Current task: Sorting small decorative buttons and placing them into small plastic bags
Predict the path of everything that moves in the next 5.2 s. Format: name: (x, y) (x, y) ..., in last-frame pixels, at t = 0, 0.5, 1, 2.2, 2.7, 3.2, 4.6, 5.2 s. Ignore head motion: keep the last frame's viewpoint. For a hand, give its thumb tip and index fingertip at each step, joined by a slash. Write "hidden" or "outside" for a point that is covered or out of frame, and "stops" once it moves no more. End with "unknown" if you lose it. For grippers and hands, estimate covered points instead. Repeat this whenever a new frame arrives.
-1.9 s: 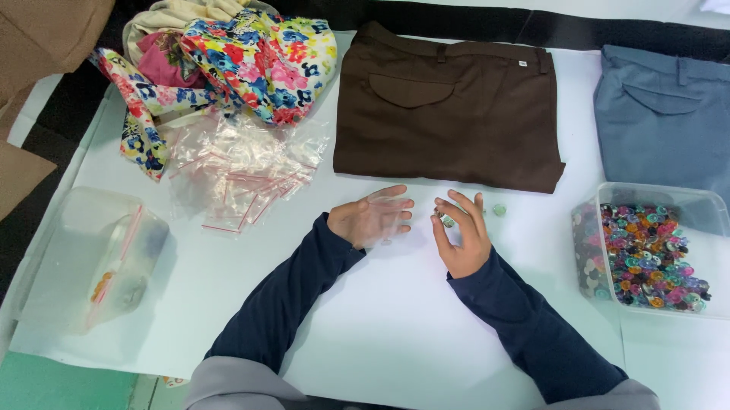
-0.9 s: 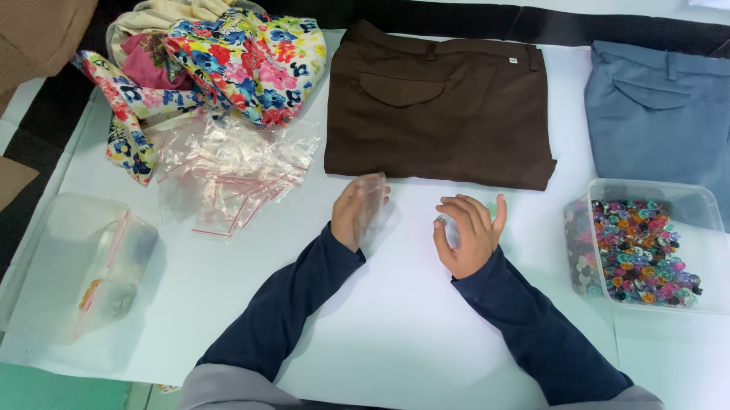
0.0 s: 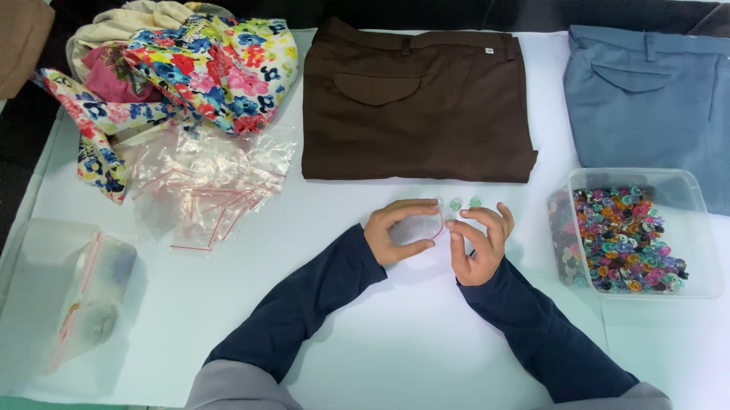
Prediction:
small clear zip bag: (420, 224) (392, 202) (387, 207) (376, 201) (412, 222) (420, 239) (419, 234) (388, 197)
pale green shiny button: (438, 202) (438, 202) hidden hidden (440, 225) hidden hidden hidden
pale green shiny button: (455, 204) (455, 204) (455, 204) (455, 204) (455, 204) (455, 204) (436, 234) hidden
left hand: (435, 249)/(437, 210) (373, 186)/(388, 175) (368, 189)/(395, 180) (362, 177)/(378, 170) (425, 238)/(422, 204) (435, 254)/(436, 226) (431, 246)/(436, 213) (391, 207)/(384, 177)
right hand: (454, 229)/(448, 225) (439, 219)/(440, 203) (435, 221)/(424, 216) (448, 221)/(440, 211) (442, 227)/(441, 228) (443, 241)/(440, 239) (447, 235)/(445, 235) (452, 215)/(457, 187)

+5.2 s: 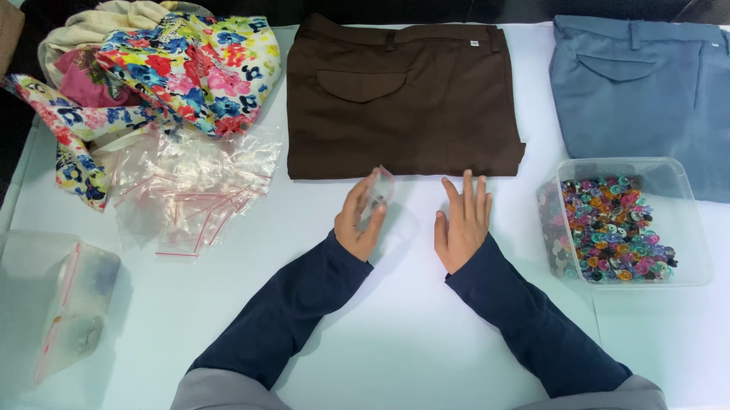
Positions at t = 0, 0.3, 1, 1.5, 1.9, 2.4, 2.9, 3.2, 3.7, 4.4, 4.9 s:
small clear zip bag: (376, 196) (359, 189) (405, 215) (404, 219) (400, 226) (421, 208) (413, 200) (416, 196) (419, 195) (421, 196) (398, 202)
left hand: (379, 206)/(371, 175) (366, 197)/(352, 169) (416, 233)/(416, 202) (409, 232)/(414, 200) (383, 213)/(413, 198) (421, 237)/(419, 216) (414, 227)/(411, 207) (414, 230)/(408, 215) (410, 225)/(406, 215) (414, 240)/(409, 215) (409, 235)/(408, 216)
right hand: (442, 211)/(446, 182) (439, 217)/(424, 198) (443, 225)/(439, 227) (437, 227)/(437, 208) (405, 237)/(417, 204) (425, 219)/(428, 217) (416, 226)/(417, 217) (425, 222)/(423, 219) (420, 229)/(423, 212) stops

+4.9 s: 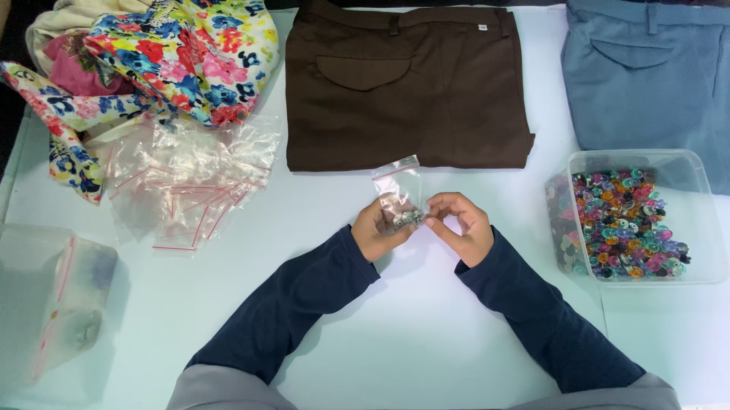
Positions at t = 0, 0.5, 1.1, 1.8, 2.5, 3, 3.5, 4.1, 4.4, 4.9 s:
small clear zip bag: (400, 194) (407, 207) (409, 208) (428, 209) (426, 207) (426, 214) (425, 215) (425, 218) (420, 223) (424, 215)
left hand: (411, 227)/(410, 207) (419, 236)/(417, 208) (419, 233)/(419, 216) (423, 226)/(419, 212) (421, 232)/(417, 216) (418, 232)/(414, 222) (420, 233)/(418, 226) (420, 234)/(419, 219) (421, 241)/(415, 233) (419, 233)/(413, 227)
right hand: (426, 220)/(429, 203) (422, 226)/(425, 222) (421, 229)/(427, 225) (426, 221)/(433, 221) (428, 221)/(431, 208) (423, 224)/(429, 218) (423, 228)/(434, 217) (424, 229)/(431, 222) (427, 234)/(431, 231) (433, 224)/(437, 222)

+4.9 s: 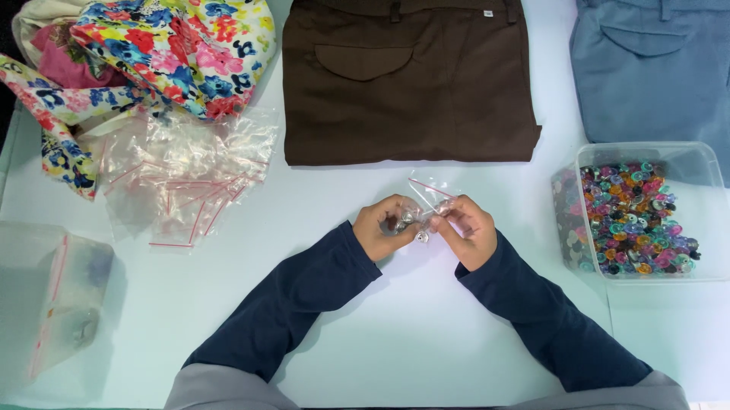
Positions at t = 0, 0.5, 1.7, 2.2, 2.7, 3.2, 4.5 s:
small clear zip bag: (424, 208) (416, 216) (423, 201) (420, 197) (424, 196) (424, 196) (436, 195)
left hand: (420, 227)/(413, 221) (421, 234)/(412, 223) (424, 227)/(419, 197) (418, 222)/(413, 200) (417, 225)/(415, 206) stops
right hand: (434, 218)/(438, 215) (423, 232)/(431, 218) (435, 215)/(436, 210) (430, 217)/(434, 205) (430, 220)/(434, 199) (426, 215)/(432, 202) (432, 213)/(432, 205)

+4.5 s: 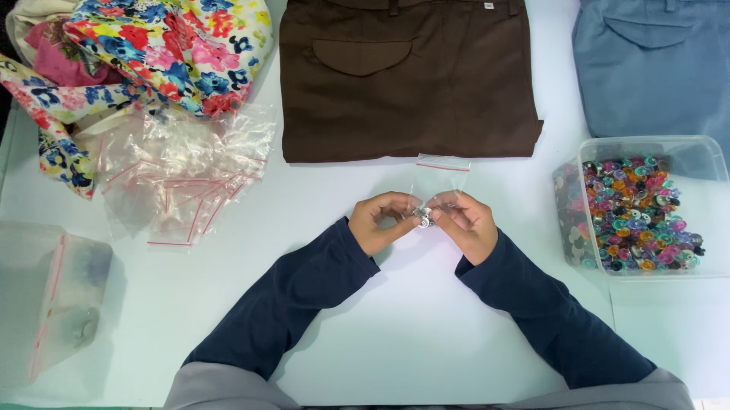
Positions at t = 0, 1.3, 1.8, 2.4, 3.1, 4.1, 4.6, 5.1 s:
small clear zip bag: (435, 192) (445, 201) (406, 207) (420, 223) (420, 220) (418, 237) (418, 244) (414, 249)
left hand: (420, 222)/(417, 202) (438, 249)/(432, 204) (401, 203)/(411, 196) (411, 217)/(412, 204) (420, 238)/(418, 209) (410, 212)/(407, 217) (419, 220)/(418, 219) (418, 224)/(421, 223)
right hand: (431, 211)/(431, 203) (428, 222)/(436, 199) (451, 207)/(452, 190) (435, 208)/(434, 200) (437, 206)/(435, 201) (432, 209)/(430, 215) (425, 221)/(424, 219) (423, 224)/(425, 224)

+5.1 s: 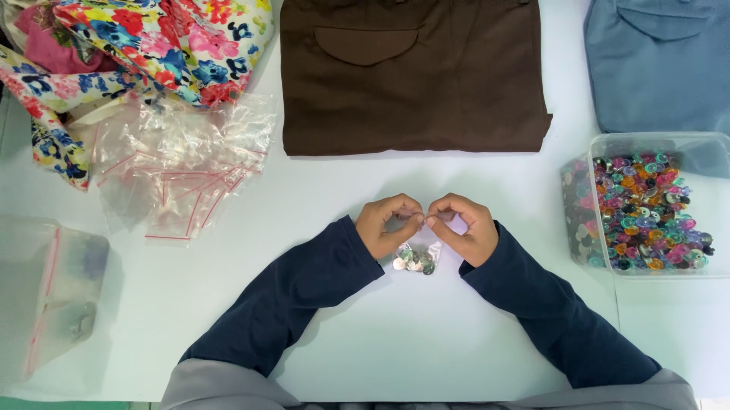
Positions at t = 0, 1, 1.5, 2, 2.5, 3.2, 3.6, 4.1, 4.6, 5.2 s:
small clear zip bag: (416, 245) (414, 232) (419, 234) (421, 237) (420, 234) (412, 243) (360, 266) (151, 323) outside outside
left hand: (422, 219)/(425, 218) (415, 206)/(411, 215) (417, 207)/(406, 214) (419, 209)/(415, 208) (413, 207)/(409, 208) (401, 226)/(403, 219) (341, 252)/(336, 249) (132, 330)/(127, 327) outside outside
right hand: (427, 219)/(428, 220) (427, 219)/(431, 210) (437, 205)/(430, 210) (430, 213)/(426, 209) (436, 208)/(429, 205) (422, 214)/(422, 210) (359, 234)/(358, 233) (136, 301)/(139, 302) outside outside

